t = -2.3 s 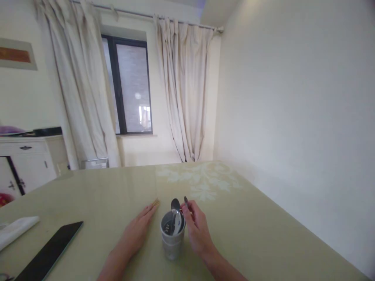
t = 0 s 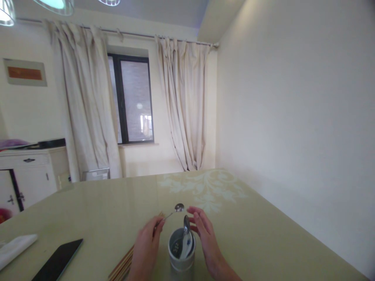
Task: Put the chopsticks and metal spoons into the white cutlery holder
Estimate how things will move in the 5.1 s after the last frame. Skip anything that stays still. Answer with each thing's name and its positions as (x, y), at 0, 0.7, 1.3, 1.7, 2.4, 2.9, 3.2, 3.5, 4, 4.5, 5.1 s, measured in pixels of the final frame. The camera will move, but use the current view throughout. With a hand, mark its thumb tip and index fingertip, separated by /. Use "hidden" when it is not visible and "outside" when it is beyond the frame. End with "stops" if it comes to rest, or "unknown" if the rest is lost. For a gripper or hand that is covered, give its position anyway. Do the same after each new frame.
white cutlery holder: (182, 257) (182, 257) (182, 257) (182, 257) (182, 257) (182, 257) (182, 257) (182, 257) (182, 257) (182, 257) (170, 249)
long-handled metal spoon: (169, 216) (142, 224) (136, 229) (136, 229) (136, 229) (136, 229) (136, 229) (136, 229) (136, 229) hidden hidden
short metal spoon: (186, 231) (186, 232) (191, 214) (177, 216) (140, 223) (134, 231) stops
white ceramic spoon: (186, 246) (186, 246) (186, 246) (186, 246) (187, 246) (187, 247) (185, 241) (200, 208) (173, 217) (134, 222) (133, 223)
left hand: (163, 222)/(166, 224) (133, 230)/(135, 233) (140, 223)/(144, 221) (167, 226)/(171, 224) (130, 229)/(134, 231) (165, 222)/(173, 218) (176, 226)/(183, 226) (176, 225)/(181, 223) (162, 216)/(166, 219) (123, 224)/(125, 227) (162, 228)/(167, 213)
right hand: (194, 214)/(188, 211) (187, 221)/(184, 229) (199, 210)/(198, 208) (188, 216)/(184, 213) (183, 230)/(187, 234) (182, 232)/(187, 231) (186, 224)/(187, 229) (212, 201)/(210, 206) (193, 212)/(190, 216) (196, 217)/(185, 221) (178, 241)/(178, 220)

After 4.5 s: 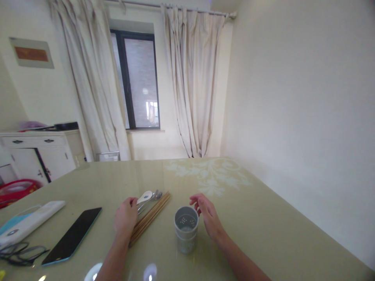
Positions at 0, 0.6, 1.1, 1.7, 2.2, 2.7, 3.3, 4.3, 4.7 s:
white cutlery holder: (186, 229) (176, 221) (164, 207) (162, 206) (174, 214) (193, 233) stops
wooden chopstick: hidden hidden hidden hidden hidden hidden hidden (214, 187) (206, 203)
left hand: (135, 199)/(136, 201) (169, 204)/(173, 192) (168, 197)/(162, 188) (146, 189)/(151, 185) (168, 194)/(173, 197) (165, 195)/(176, 199) (156, 209)/(156, 213) (162, 201)/(164, 200) (156, 206)/(156, 211)
right hand: (200, 198)/(190, 200) (183, 216)/(183, 199) (190, 202)/(191, 194) (210, 189)/(212, 198) (214, 188)/(218, 199) (211, 189)/(215, 201) (208, 190)/(213, 202) (225, 180)/(224, 184) (210, 189)/(208, 192)

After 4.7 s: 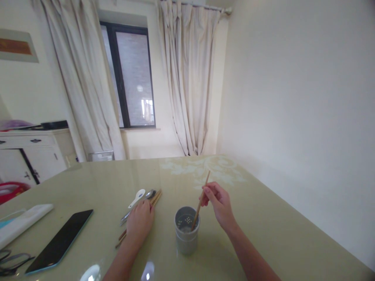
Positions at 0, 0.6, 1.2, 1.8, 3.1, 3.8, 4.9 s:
wooden chopstick: (201, 201) (185, 204) (185, 204) (185, 204) hidden hidden hidden
wooden chopstick: hidden (179, 206) (212, 192) (192, 201) hidden hidden hidden
wooden chopstick: hidden hidden hidden hidden (209, 187) (191, 202) hidden
left hand: (151, 206)/(151, 210) (174, 207)/(175, 212) (156, 202)/(157, 204) (150, 208)/(149, 212) (172, 198)/(180, 205) (182, 205)/(190, 206) (155, 208)/(156, 212)
right hand: (205, 187)/(204, 190) (185, 202)/(185, 209) (225, 179)/(222, 182) (195, 192)/(190, 189) (215, 181)/(213, 184) (192, 198)/(192, 194) (188, 196)/(189, 205)

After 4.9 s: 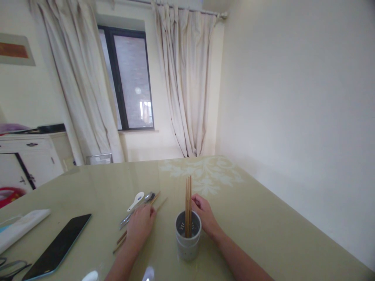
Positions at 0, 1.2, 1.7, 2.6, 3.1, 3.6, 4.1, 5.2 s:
wooden chopstick: (156, 210) (195, 204) (192, 204) (189, 202) hidden hidden hidden hidden
wooden chopstick: hidden (151, 211) (159, 198) (163, 201) (171, 199) (200, 189) (203, 194) (192, 203)
wooden chopstick: hidden hidden (142, 224) (142, 224) (142, 224) (142, 224) (142, 224) (181, 209)
left hand: (154, 211)/(155, 215) (147, 212)/(147, 214) (157, 201)/(158, 203) (162, 202)/(164, 204) (169, 203)/(172, 201) (177, 206)/(181, 206) (181, 207)/(185, 211) (180, 210)/(182, 212)
right hand: (187, 198)/(188, 207) (199, 190)/(193, 194) (194, 195)/(188, 193) (187, 201)/(185, 200) (187, 198)/(184, 205) (204, 184)/(201, 188) (205, 187)/(203, 189) (187, 200)/(183, 209)

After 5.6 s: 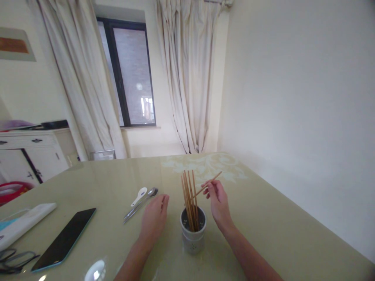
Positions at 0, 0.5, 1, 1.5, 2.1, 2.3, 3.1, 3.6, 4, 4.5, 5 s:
long-handled metal spoon: hidden hidden (150, 202) (150, 202) (150, 202) (153, 203) (173, 200) (191, 198) (199, 192) (219, 186) (197, 201)
short metal spoon: (142, 202) (142, 202) (152, 196) (182, 201) (215, 187) (219, 195) (198, 204) (197, 207) (197, 207) (197, 207) hidden
wooden chopstick: (203, 189) (217, 190) (197, 198) hidden hidden hidden hidden hidden hidden hidden hidden
left hand: (165, 198)/(169, 201) (144, 203)/(145, 199) (147, 198)/(147, 201) (180, 201)/(181, 203) (146, 203)/(146, 200) (148, 203)/(148, 206) (173, 198)/(173, 199) (185, 204)/(185, 207) (183, 203)/(185, 204) (190, 239)/(196, 207) (190, 235)/(196, 208)
right hand: (208, 182)/(206, 186) (225, 178)/(222, 178) (200, 187)/(197, 192) (189, 195)/(185, 199) (224, 175)/(221, 178) (225, 175)/(222, 180) (195, 190)/(195, 204) (189, 199)/(185, 203) (203, 185)/(201, 189) (224, 177)/(221, 178) (197, 199)/(198, 202)

